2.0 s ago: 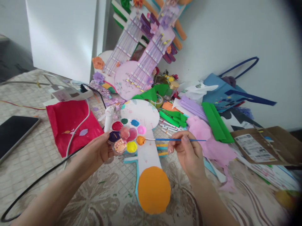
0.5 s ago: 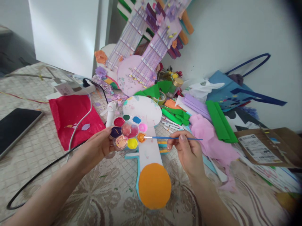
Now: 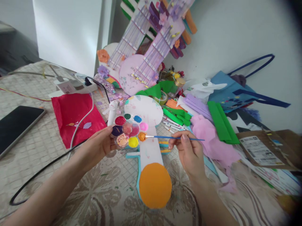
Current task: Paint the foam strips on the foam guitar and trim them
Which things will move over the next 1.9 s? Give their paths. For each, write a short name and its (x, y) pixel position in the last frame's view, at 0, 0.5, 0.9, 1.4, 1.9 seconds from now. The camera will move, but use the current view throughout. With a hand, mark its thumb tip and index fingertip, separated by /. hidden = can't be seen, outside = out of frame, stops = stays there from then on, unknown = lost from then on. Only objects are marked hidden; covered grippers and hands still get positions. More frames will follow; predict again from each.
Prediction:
flower-shaped paint palette: (130, 131) (127, 127) (121, 122) (127, 131) (107, 171)
blue paintbrush: (173, 137) (173, 134) (164, 136) (169, 137) (163, 137)
left hand: (117, 127)/(123, 129) (111, 124)/(120, 127) (104, 121)/(113, 120) (110, 127)/(118, 128) (84, 166)/(90, 160)
right hand: (182, 136)/(173, 137) (186, 131)/(180, 134) (174, 131)/(171, 135) (178, 134)/(175, 137) (173, 133)/(168, 137)

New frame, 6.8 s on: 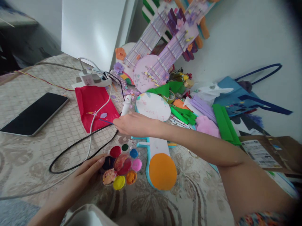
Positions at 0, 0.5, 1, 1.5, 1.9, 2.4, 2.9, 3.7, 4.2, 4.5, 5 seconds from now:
flower-shaped paint palette: hidden hidden (120, 165) (120, 165) (120, 165) (120, 165) (120, 165) (120, 165) (120, 165) (120, 165) (114, 171)
blue paintbrush: (112, 123) (130, 105) (166, 123) (155, 126) (147, 123) (123, 121) (115, 125) (98, 122) (98, 125) (97, 125) (95, 123)
right hand: (119, 128)/(118, 128) (128, 111)/(131, 117) (165, 121)/(162, 128) (153, 122)/(154, 129) (163, 123)/(157, 124) (193, 148)/(186, 150) (170, 184)/(165, 187) (142, 156)/(137, 157) (135, 157)/(132, 157) (134, 155)/(130, 154) (130, 161)/(129, 164)

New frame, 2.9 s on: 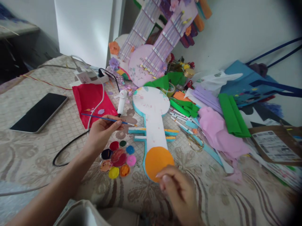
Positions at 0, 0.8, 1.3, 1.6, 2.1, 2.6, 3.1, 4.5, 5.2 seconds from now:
flower-shaped paint palette: (118, 158) (118, 158) (118, 158) (118, 158) (112, 164) (112, 163) (123, 151) (180, 129) (181, 130)
blue paintbrush: (108, 119) (89, 117) (89, 120) (89, 119) (86, 118) (79, 116) (73, 111) (118, 128) (123, 126)
left hand: (122, 121)/(121, 121) (106, 118)/(107, 117) (107, 121)/(107, 120) (105, 121)/(106, 119) (104, 119)/(104, 118) (98, 115)/(98, 116) (94, 110)/(92, 109) (130, 127)/(126, 126) (132, 127)/(130, 126)
right hand: (163, 177)/(157, 179) (137, 149)/(133, 150) (131, 151)/(129, 151) (130, 149)/(127, 148) (125, 154)/(125, 157) (126, 155)/(123, 155) (139, 146)/(137, 146) (193, 135)/(192, 134) (194, 136)/(193, 136)

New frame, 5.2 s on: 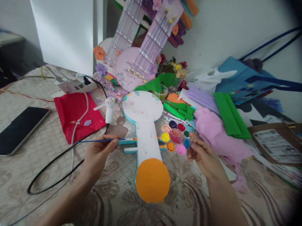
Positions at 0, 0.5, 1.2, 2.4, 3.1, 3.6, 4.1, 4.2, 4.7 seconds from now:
blue paintbrush: (109, 140) (108, 140) (109, 140) (105, 140) (90, 144) (93, 138) (105, 138) stops
left hand: (119, 140)/(118, 139) (119, 139)/(118, 137) (120, 139)/(119, 137) (114, 140)/(113, 138) (103, 142)/(102, 140) (104, 137)/(103, 136) (113, 135)/(112, 137) stops

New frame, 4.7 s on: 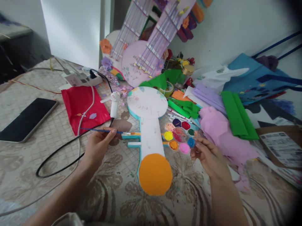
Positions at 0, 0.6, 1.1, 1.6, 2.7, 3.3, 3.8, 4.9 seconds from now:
blue paintbrush: (109, 132) (93, 134) (110, 130) (115, 130) (98, 133) (109, 130) (104, 131) (99, 121)
left hand: (118, 130)/(117, 132) (104, 132)/(105, 133) (117, 128)/(118, 131) (123, 129)/(122, 131) (108, 131)/(108, 132) (117, 128)/(117, 130) (115, 129)/(115, 131) (109, 116)/(108, 119)

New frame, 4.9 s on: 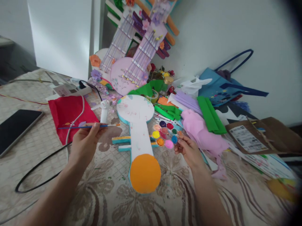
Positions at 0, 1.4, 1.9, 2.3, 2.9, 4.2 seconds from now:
flower-shaped paint palette: (165, 134) (174, 134) (179, 154) (175, 163) (172, 164) (172, 164)
right hand: (177, 139)/(177, 139) (187, 142)/(186, 141) (193, 163)/(191, 161) (189, 173)/(187, 173) (194, 169)/(193, 176) (189, 171)/(188, 172)

